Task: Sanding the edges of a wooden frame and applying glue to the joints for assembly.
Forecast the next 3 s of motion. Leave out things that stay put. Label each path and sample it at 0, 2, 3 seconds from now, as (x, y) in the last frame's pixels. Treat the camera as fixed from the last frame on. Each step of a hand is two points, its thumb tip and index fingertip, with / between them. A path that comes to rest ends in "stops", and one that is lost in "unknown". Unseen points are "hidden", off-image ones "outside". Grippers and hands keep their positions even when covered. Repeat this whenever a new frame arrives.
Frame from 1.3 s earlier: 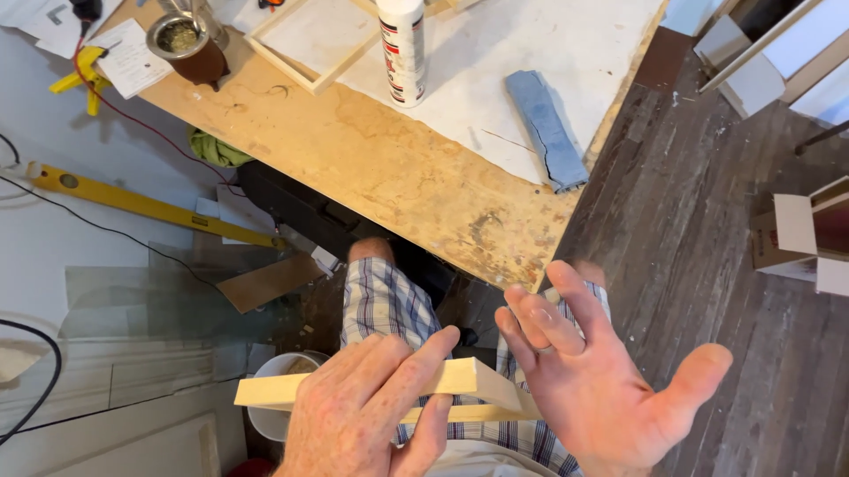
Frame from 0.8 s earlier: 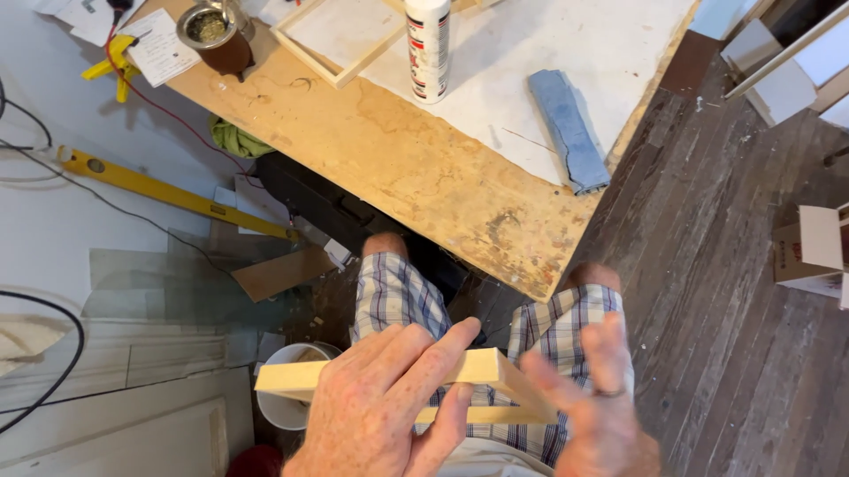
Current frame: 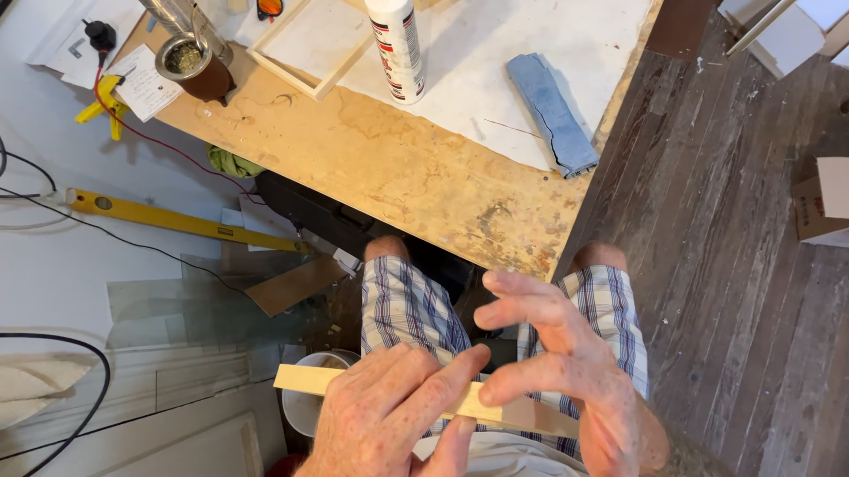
light wooden frame: (471, 400) (445, 360) (458, 375)
left hand: (469, 404)/(485, 351) (444, 370)/(434, 309) (453, 385)/(463, 330)
right hand: (608, 452)/(491, 403) (579, 430)/(558, 335) (631, 476)/(594, 331)

